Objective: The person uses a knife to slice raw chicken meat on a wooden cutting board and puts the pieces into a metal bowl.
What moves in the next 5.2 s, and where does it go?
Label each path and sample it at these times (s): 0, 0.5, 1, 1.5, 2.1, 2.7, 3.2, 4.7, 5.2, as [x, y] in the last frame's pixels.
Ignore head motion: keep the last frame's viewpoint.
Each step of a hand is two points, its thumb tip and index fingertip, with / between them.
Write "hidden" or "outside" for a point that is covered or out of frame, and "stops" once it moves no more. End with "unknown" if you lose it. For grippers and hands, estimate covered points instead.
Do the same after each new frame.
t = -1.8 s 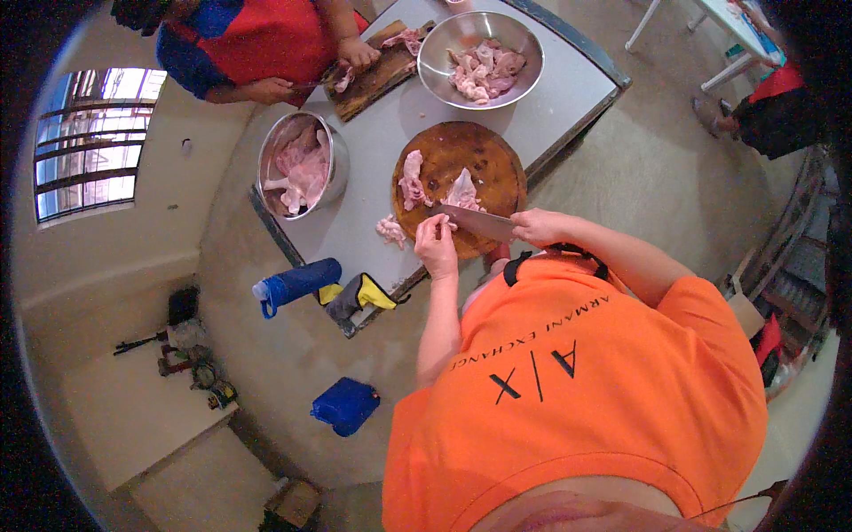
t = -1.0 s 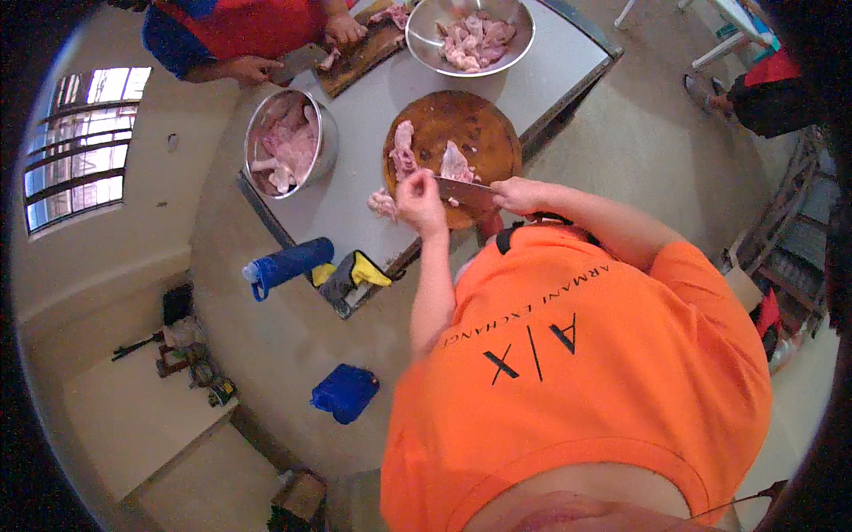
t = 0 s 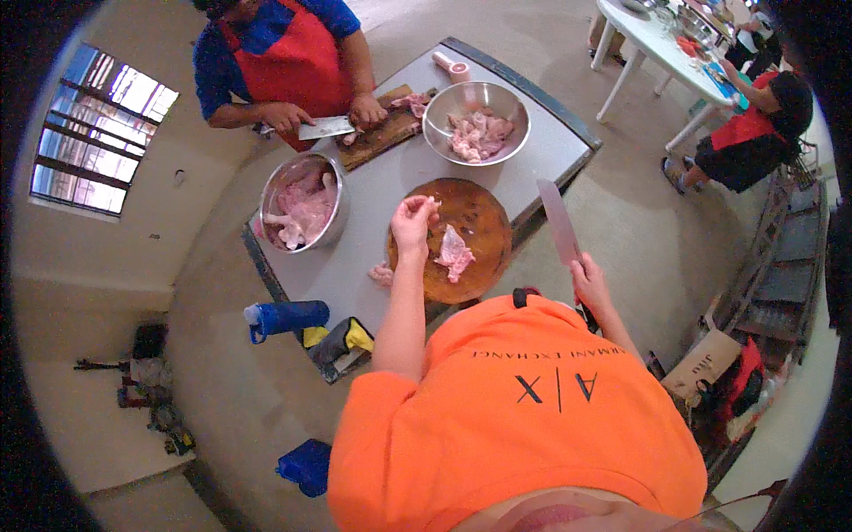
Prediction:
large kitchen knife: [562, 229] [583, 230] [571, 217] [546, 214] [536, 217] [536, 218] [533, 217] [533, 225] [530, 229]
broad triangular raw chicken piece: [454, 253] [454, 253] [454, 253] [460, 257] [414, 219] [394, 217] [392, 216] [440, 248] [437, 247]
left hand: [430, 199]/[425, 199] [448, 124]/[441, 125] [428, 191]/[430, 186] [457, 249]/[444, 247] [412, 229]/[404, 229] [409, 232]/[399, 244] [379, 228]/[367, 225] [444, 259]/[440, 253] [444, 261]/[442, 256]
right hand: [574, 261]/[575, 266] [590, 263]/[588, 268] [583, 248]/[581, 250] [567, 241]/[570, 246] [558, 244]/[560, 245] [556, 246]/[561, 250] [554, 246]/[557, 250] [555, 252]/[559, 254] [553, 255]/[558, 256]

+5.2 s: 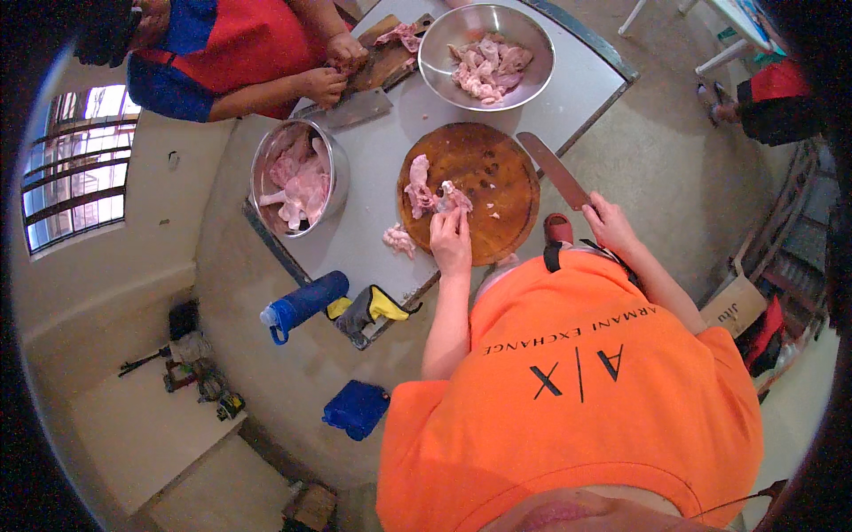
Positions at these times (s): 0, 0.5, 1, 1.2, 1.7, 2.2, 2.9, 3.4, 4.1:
large kitchen knife: [559, 176] [559, 178] [556, 179] [559, 180] [557, 184] [526, 204] [538, 217] [530, 213] [527, 216]
broad triangular raw chicken piece: [454, 199] [454, 201] [455, 197] [455, 197] [449, 190] [487, 211] [499, 212] stops
left hand: [464, 217]/[460, 211] [461, 222]/[455, 215] [463, 208]/[454, 204] [461, 211]/[454, 202] [455, 203]/[446, 190] [474, 203]/[472, 205] [498, 210]/[491, 211] stops
right hand: [585, 207]/[591, 207] [585, 209]/[592, 209] [584, 212]/[589, 211] [585, 212]/[590, 211] [583, 216]/[588, 216] [560, 228]/[560, 230] [577, 235]/[580, 232] [566, 231]/[568, 227] [563, 231]/[565, 232]

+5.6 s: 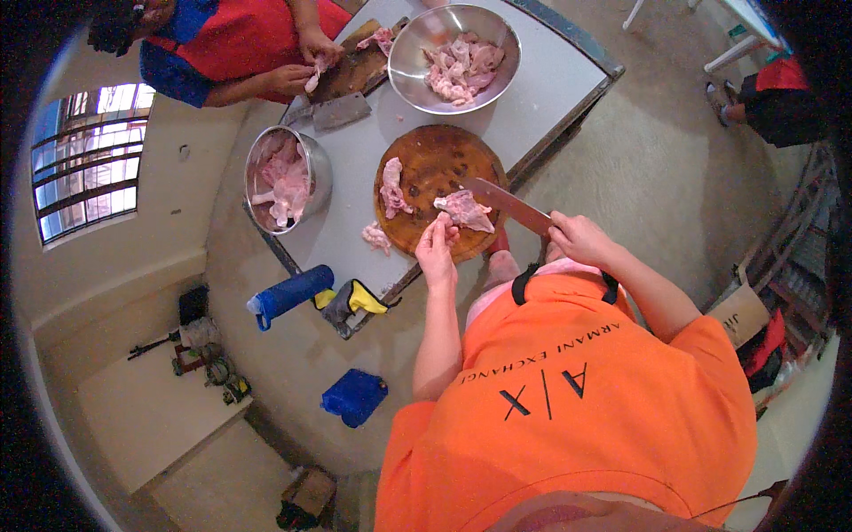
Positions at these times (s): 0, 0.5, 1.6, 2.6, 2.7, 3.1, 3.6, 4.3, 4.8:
large kitchen knife: [514, 207] [528, 198] [512, 190] [503, 197] [501, 198] [504, 199] [511, 202] [500, 171] [515, 175]
broad triangular raw chicken piece: [465, 210] [465, 210] [447, 201] [427, 186] [427, 186] [422, 183] [400, 215] stops
long narrow raw chicken piece: [393, 188] [393, 188] [393, 188] [393, 188] [393, 188] [393, 188] [393, 181] [384, 161] [440, 176]
left hand: [439, 222]/[444, 217] [443, 200]/[440, 198] [435, 189]/[430, 185] [386, 226]/[383, 223] [398, 216]/[391, 212] [436, 191]/[420, 179] [397, 187]/[391, 190] [387, 173]/[373, 158] [440, 181]/[427, 175]
right hand: [551, 231]/[556, 229] [561, 224]/[567, 222] [546, 220]/[553, 218] [530, 231]/[539, 228] [527, 231]/[537, 228] [530, 232]/[539, 230] [534, 234]/[543, 233] [535, 209]/[545, 206] [549, 209]/[557, 207]

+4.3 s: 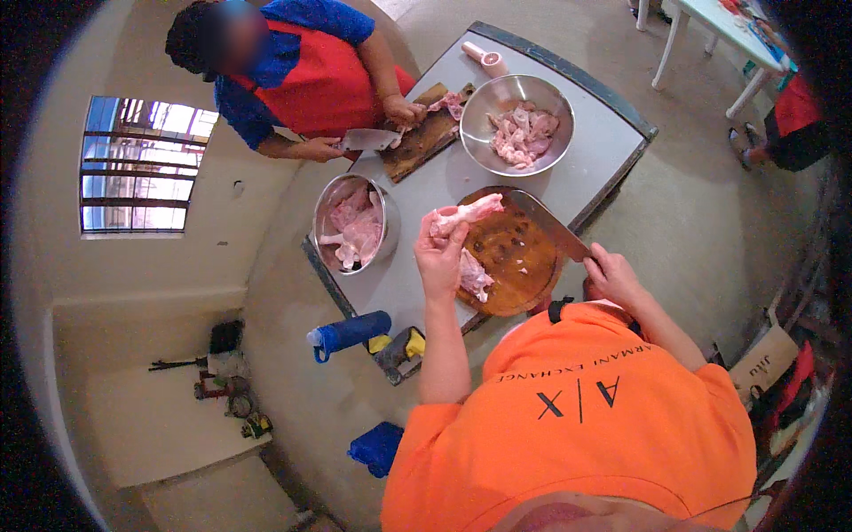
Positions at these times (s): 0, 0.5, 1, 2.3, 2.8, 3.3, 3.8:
large kitchen knife: [556, 229] [569, 232] [559, 258] [517, 239] [507, 235] stops
long narrow raw chicken piece: [467, 213] [506, 232] [520, 252] [511, 241] [509, 238] [510, 239] [517, 240]
left hand: [464, 225]/[452, 210] [503, 237]/[492, 231] [519, 259]/[510, 246] [510, 257]/[500, 253] stops
right hand: [586, 262]/[595, 260] [598, 262]/[605, 261] [589, 279]/[596, 277] [545, 261]/[552, 258] [535, 257]/[538, 255] stops

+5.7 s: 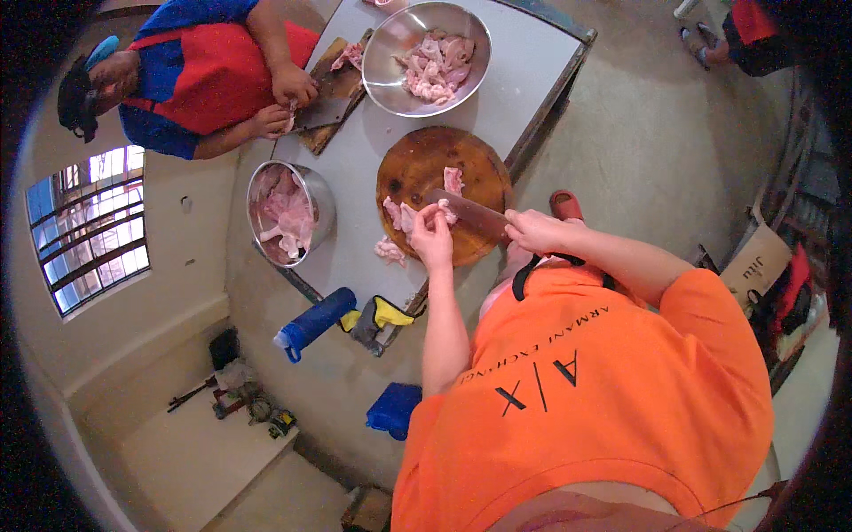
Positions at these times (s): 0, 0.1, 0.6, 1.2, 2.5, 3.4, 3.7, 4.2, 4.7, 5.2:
large kitchen knife: [475, 214] [475, 215] [476, 213] [469, 215] [469, 219] [456, 217] [465, 222] [470, 225] [474, 229] [464, 226]
left hand: [443, 209]/[436, 208] [446, 208]/[436, 206] [444, 211]/[439, 212] [441, 213]/[439, 215] [444, 223]/[439, 229] [444, 227]/[437, 228] [446, 226]/[440, 227] [445, 233]/[439, 236] stops
right hand: [509, 227]/[515, 229] [508, 227]/[514, 228] [512, 226]/[518, 224] [505, 227]/[510, 226] [512, 233]/[514, 227] [489, 227]/[495, 229] [498, 234]/[500, 230] [507, 235]/[510, 232] [511, 240]/[516, 236] [499, 238]/[504, 232]

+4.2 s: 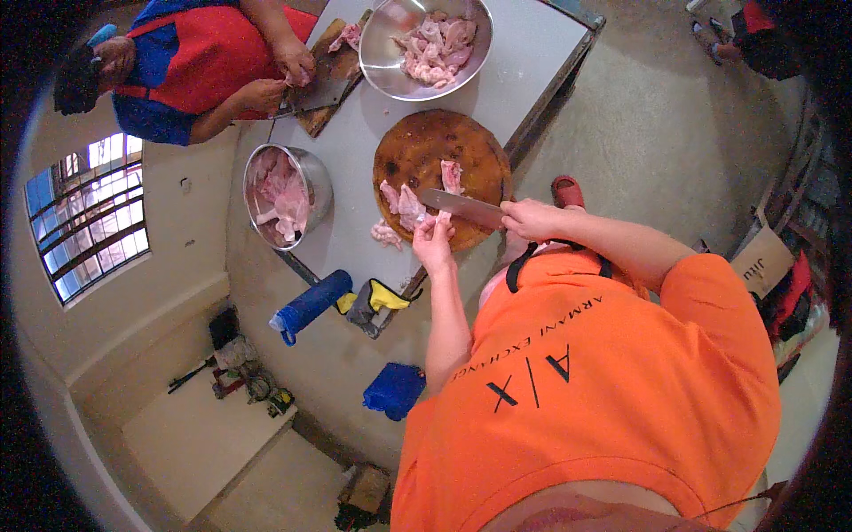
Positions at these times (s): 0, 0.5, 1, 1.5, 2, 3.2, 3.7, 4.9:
large kitchen knife: [469, 209] [472, 213] [462, 210] [463, 211] [460, 172] [480, 210] [458, 204] [455, 196]
long narrow raw chicken piece: [450, 184] [449, 188] [450, 188] [447, 188] [449, 151] [450, 173] stops
left hand: [442, 216]/[436, 219] [442, 221]/[436, 222] [440, 220]/[435, 222] [431, 224]/[428, 224] [432, 186]/[427, 182] [455, 205]/[455, 212] [459, 205]/[459, 211] [446, 213]/[456, 216]
right hand: [505, 220]/[509, 218] [509, 226]/[515, 222] [497, 224]/[502, 218] [503, 225]/[507, 216] [501, 188]/[508, 181] [518, 232]/[529, 228] [497, 235]/[501, 227] [496, 226]/[498, 216]

